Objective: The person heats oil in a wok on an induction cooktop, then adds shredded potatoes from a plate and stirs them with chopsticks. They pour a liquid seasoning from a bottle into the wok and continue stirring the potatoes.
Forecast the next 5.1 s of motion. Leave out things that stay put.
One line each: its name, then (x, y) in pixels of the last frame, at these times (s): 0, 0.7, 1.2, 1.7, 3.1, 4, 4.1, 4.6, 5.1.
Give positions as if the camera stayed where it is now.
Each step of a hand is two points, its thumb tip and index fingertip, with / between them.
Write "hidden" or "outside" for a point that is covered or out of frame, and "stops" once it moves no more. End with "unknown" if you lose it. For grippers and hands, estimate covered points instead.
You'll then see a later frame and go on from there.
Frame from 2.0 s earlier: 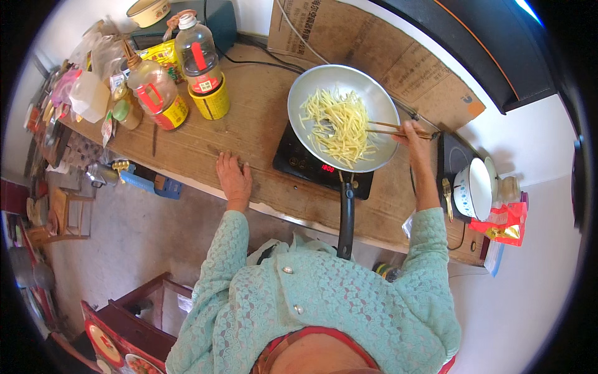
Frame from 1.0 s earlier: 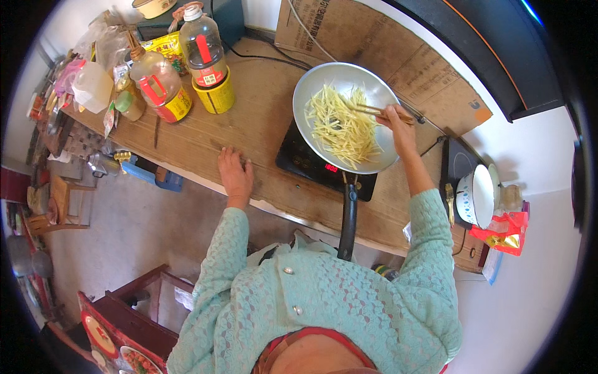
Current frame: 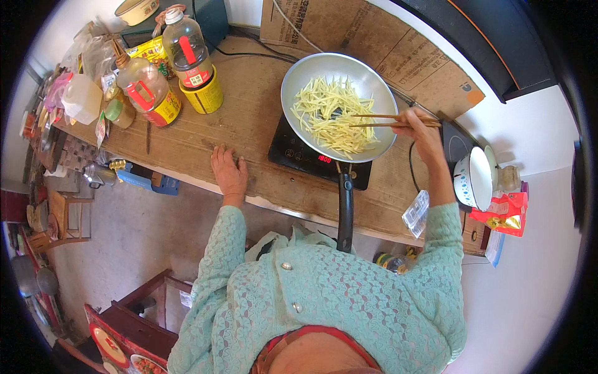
pair of wooden chopsticks: (394, 121) (393, 143) (371, 131) (394, 144) (405, 164) (372, 135) (361, 128) (396, 112) (371, 108)
shredded potatoes: (334, 116) (335, 113) (328, 114) (330, 114) (339, 113) (334, 116) (327, 117) (339, 105) (339, 115)
left hand: (241, 159)/(233, 151) (241, 158)/(233, 149) (241, 158)/(232, 149) (279, 192)/(275, 176) (321, 159)/(312, 137) (214, 195)/(242, 180) (214, 196)/(241, 183) (236, 200)/(235, 199) (234, 220)/(230, 218)
right hand: (404, 113)/(398, 120) (413, 129)/(406, 139) (382, 119)/(376, 129) (419, 139)/(411, 145) (432, 163)/(423, 165) (384, 127)/(378, 133) (374, 123)/(368, 128) (417, 100)/(406, 103) (384, 102)/(377, 103)

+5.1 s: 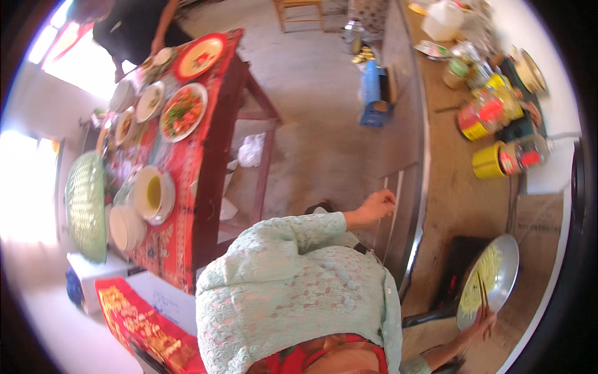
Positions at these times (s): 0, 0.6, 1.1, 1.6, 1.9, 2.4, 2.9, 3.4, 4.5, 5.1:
pair of wooden chopsticks: (485, 301) (471, 323) (491, 298) (492, 311) (503, 292) (482, 329) (488, 303) (496, 305) (488, 328) (490, 301)
left hand: (393, 207)/(393, 203) (413, 214)/(415, 210) (433, 212)/(437, 208) stops
right hand: (491, 310)/(487, 305) (473, 332)/(469, 327) (494, 301)/(490, 296) (494, 314)/(487, 311) (506, 290)/(499, 286) (483, 335)/(478, 331) (490, 306)/(484, 301) (498, 306)/(491, 304) (492, 330)/(484, 329) (490, 305)/(484, 301)

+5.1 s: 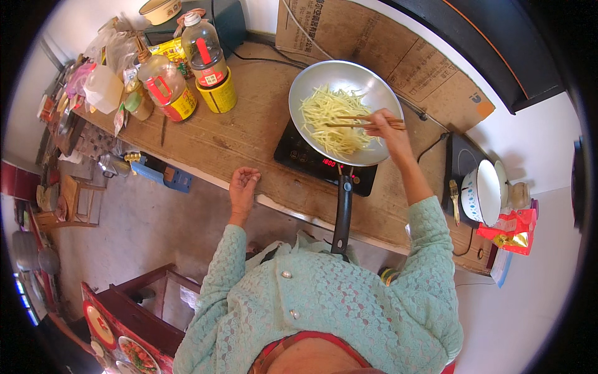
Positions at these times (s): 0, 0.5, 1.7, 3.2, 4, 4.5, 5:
pair of wooden chopsticks: (364, 122) (379, 122) (339, 144) stops
left hand: (256, 176)/(251, 170) (256, 177)/(251, 171) (275, 169)/(272, 165) (239, 160)/(238, 155) (218, 151)/(216, 148) stops
right hand: (378, 114)/(370, 120) (389, 111)/(383, 119) (365, 139)/(342, 133) (386, 101)/(381, 94) (183, 100)/(188, 96) (191, 114)/(191, 113) (168, 101)/(180, 91)

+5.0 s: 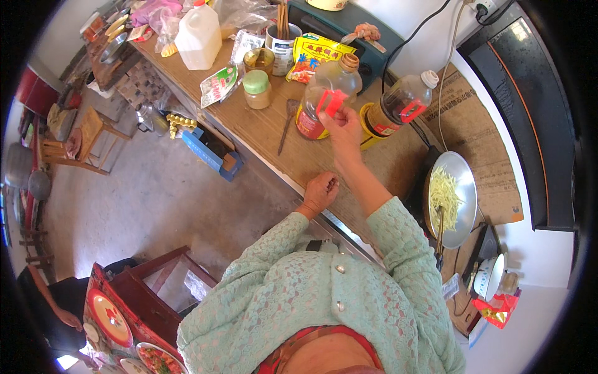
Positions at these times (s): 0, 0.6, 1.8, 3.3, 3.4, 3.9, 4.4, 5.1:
large seasoning bottle with yellow label and red handle: (327, 99) (348, 122) (498, 239) (503, 227) (502, 226) (501, 232) (493, 236) (500, 233)
right hand: (322, 115)/(332, 108) (346, 144)/(353, 125) (490, 228)/(490, 227) (489, 212)/(492, 215) (488, 211)/(491, 213) (487, 212)/(490, 218) (486, 220)/(488, 218) (536, 242)/(529, 242)

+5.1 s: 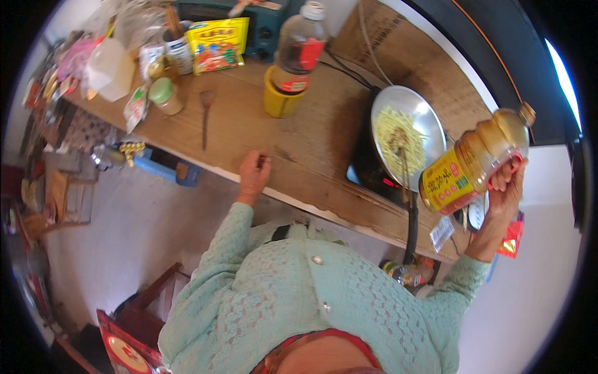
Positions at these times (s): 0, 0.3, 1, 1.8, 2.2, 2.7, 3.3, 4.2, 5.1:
pair of wooden chopsticks: (405, 174) (405, 174) (405, 174) (405, 174) (405, 174) (405, 174) (405, 174) (405, 174) (430, 163)
large seasoning bottle with yellow label and red handle: (475, 161) (474, 154) (474, 170) (472, 169) (469, 164) (391, 122) (227, 99) (243, 92) (243, 92)
left hand: (266, 159)/(265, 156) (265, 158)/(265, 155) (265, 159)/(264, 156) (265, 160)/(265, 156) (265, 159)/(264, 157) (260, 155)/(259, 151) (243, 148)/(226, 136) (244, 149)/(229, 139) (280, 158)/(274, 147)
right hand: (525, 162)/(515, 165) (522, 158)/(509, 159) (457, 161)/(461, 157) (456, 157)/(459, 156) (492, 154)/(483, 155) (472, 131)/(450, 133) (243, 105)/(236, 99) (428, 203)/(424, 180) (436, 165)/(432, 165)

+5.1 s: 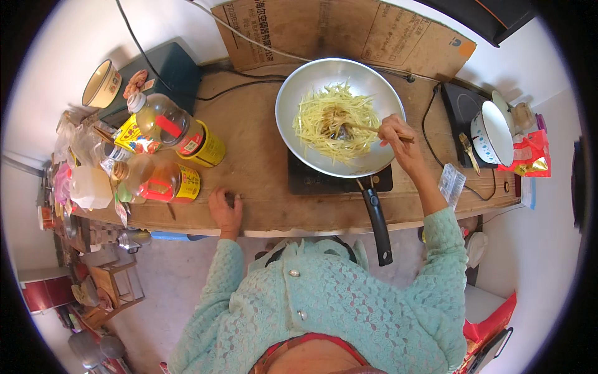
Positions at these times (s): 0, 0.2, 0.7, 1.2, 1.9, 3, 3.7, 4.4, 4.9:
pair of wooden chopsticks: (378, 132) (401, 112) (338, 131) (372, 147) (384, 126) (355, 123) (365, 116) (369, 108) (383, 119)
right hand: (385, 132)/(382, 133) (411, 111)/(403, 113) (347, 126)/(338, 130) (382, 142)/(376, 148) (398, 117)/(388, 124) (369, 113)/(364, 122) (380, 109)/(371, 116) (377, 100)/(372, 108) (403, 108)/(397, 118)

